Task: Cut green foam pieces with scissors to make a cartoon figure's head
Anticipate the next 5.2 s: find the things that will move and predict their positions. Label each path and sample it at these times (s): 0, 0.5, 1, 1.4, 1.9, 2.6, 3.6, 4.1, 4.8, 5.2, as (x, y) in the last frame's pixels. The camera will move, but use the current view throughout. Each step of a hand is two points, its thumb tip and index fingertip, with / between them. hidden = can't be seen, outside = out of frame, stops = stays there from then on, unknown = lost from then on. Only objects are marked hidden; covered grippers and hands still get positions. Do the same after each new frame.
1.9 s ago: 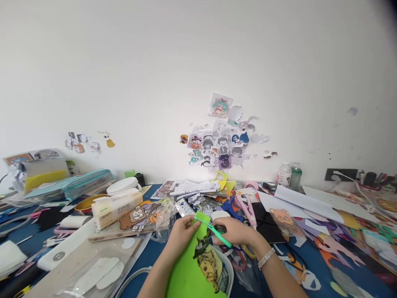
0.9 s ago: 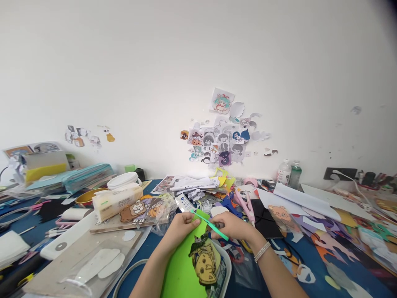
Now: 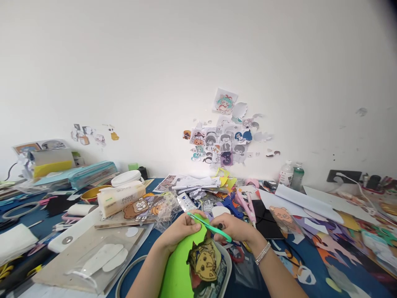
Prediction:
mint green scissors: (212, 228) (211, 230) (217, 214) (211, 225) (242, 193) (205, 228) (198, 206) (197, 205) (200, 229) (198, 239)
large green foam sheet: (179, 265) (179, 266) (202, 250) (194, 243) (236, 195) (242, 202) stops
small green foam piece: hidden hidden (180, 201) (182, 202) (186, 204) (203, 218) (187, 205) (188, 205) (197, 215) (201, 229)
marker pen: hidden hidden hidden hidden hidden hidden (194, 227) (193, 227) (216, 226) (213, 229)
left hand: (203, 226)/(206, 218) (205, 230)/(196, 231) (188, 202)/(185, 208) (173, 198)/(172, 208) (187, 200)/(184, 211) (204, 212)/(203, 223) (186, 202)/(187, 204) (187, 201)/(192, 203) (198, 207)/(196, 221) (206, 218)/(200, 229)
right hand: (211, 241)/(215, 240) (212, 243)/(216, 242) (215, 227)/(209, 219) (212, 234)/(207, 224) (237, 192)/(241, 190) (208, 228)/(204, 213) (192, 231)/(195, 241) (190, 232)/(187, 231) (213, 212)/(207, 204) (201, 217)/(205, 213)

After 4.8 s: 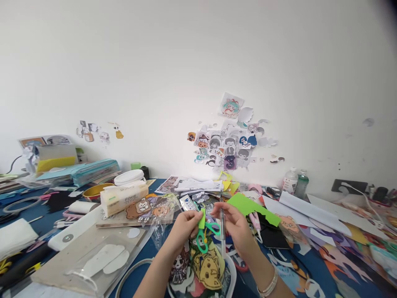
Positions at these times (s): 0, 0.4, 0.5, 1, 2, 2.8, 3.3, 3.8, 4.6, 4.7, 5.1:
mint green scissors: (205, 233) (203, 245) (202, 244) (195, 219) (201, 226) stops
small green foam piece: (202, 219) (206, 233) (206, 231) (208, 265) (208, 261) (208, 264) (209, 264) (210, 265) (210, 269) stops
marker pen: (223, 232) (219, 234) (219, 234) (218, 270) (230, 253) stops
left hand: (203, 211)/(201, 225) (212, 223)/(205, 233) (209, 219)/(205, 231) (202, 246)/(204, 229) (205, 263)/(205, 241) stops
right hand: (220, 217)/(214, 208) (207, 221)/(210, 218) (209, 219)/(213, 217) (218, 257)/(212, 252) (211, 254)/(223, 263) stops

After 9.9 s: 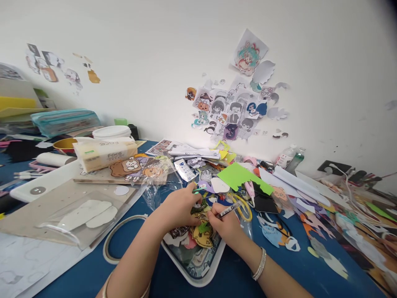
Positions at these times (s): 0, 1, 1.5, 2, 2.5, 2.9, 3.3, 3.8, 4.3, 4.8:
mint green scissors: (197, 190) (191, 182) (193, 173) (189, 173) (190, 162) (185, 159) (190, 162) (202, 169) (202, 177) (204, 179)
small green foam piece: (202, 228) (211, 242) stops
marker pen: (226, 210) (237, 207) (229, 194) (222, 183) (225, 202) (217, 209) (220, 201) (221, 203) (225, 177) hidden
left hand: (199, 222)/(199, 205) (200, 179)/(197, 178) (192, 170)/(192, 166) (171, 161)/(182, 157) (170, 159)/(172, 151) (175, 166)/(169, 153) (186, 172)/(174, 154) (198, 173)/(189, 158) (194, 170)/(192, 163) (201, 172)/(193, 157)
right hand: (208, 213)/(218, 221) (217, 198)/(217, 205) (212, 192)/(203, 207) (210, 176)/(197, 187) (205, 190)/(199, 197) (197, 198)/(191, 203) (204, 190)/(197, 191) (207, 189)/(192, 195) (235, 187)/(224, 184) (218, 186)/(209, 172)

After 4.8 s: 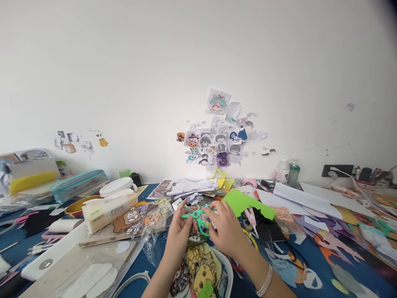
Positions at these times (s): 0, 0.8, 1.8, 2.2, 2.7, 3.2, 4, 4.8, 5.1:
mint green scissors: (198, 218) (221, 197) (207, 219) (200, 233) stops
small green foam piece: (206, 290) hidden (203, 229) (189, 214) (189, 220) (187, 219) (179, 226) (182, 224) (183, 226)
left hand: (193, 212)/(187, 197) (210, 287)/(207, 285) (205, 226)/(199, 239) (189, 214)/(188, 226) (194, 218)/(193, 231) (193, 217)/(192, 230) (191, 217)/(190, 228) (194, 219)/(192, 229) (194, 221)/(195, 233)
right hand: (214, 223)/(203, 209) (228, 206)/(226, 192) (203, 225)/(205, 216) (195, 240)/(193, 236) (192, 239)/(189, 234) (192, 241)/(199, 243) (191, 242)/(194, 245) (192, 241)/(190, 239) (191, 242)/(186, 234)

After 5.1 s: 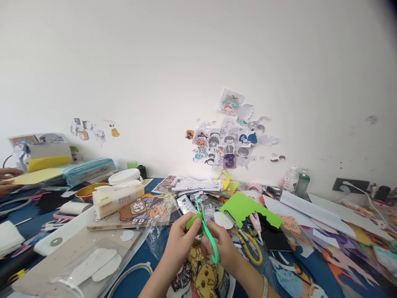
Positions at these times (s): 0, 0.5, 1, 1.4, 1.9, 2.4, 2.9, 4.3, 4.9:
small green foam piece: (194, 221) (195, 220) (194, 220) (195, 215) (195, 218) (194, 211) (195, 216) (194, 210) (196, 210)
left hand: (202, 218)/(201, 231) (204, 218)/(201, 226) (204, 218)/(199, 229) (201, 215)/(200, 225) (201, 218)/(201, 228) (197, 214)/(195, 228) (199, 218)/(200, 225) (197, 217)/(192, 230) (198, 218)/(193, 232)
right hand: (198, 239)/(193, 230) (200, 238)/(195, 230) (199, 237)/(193, 229) (201, 235)/(195, 232) (201, 235)/(194, 232) (201, 235)/(195, 235) stops

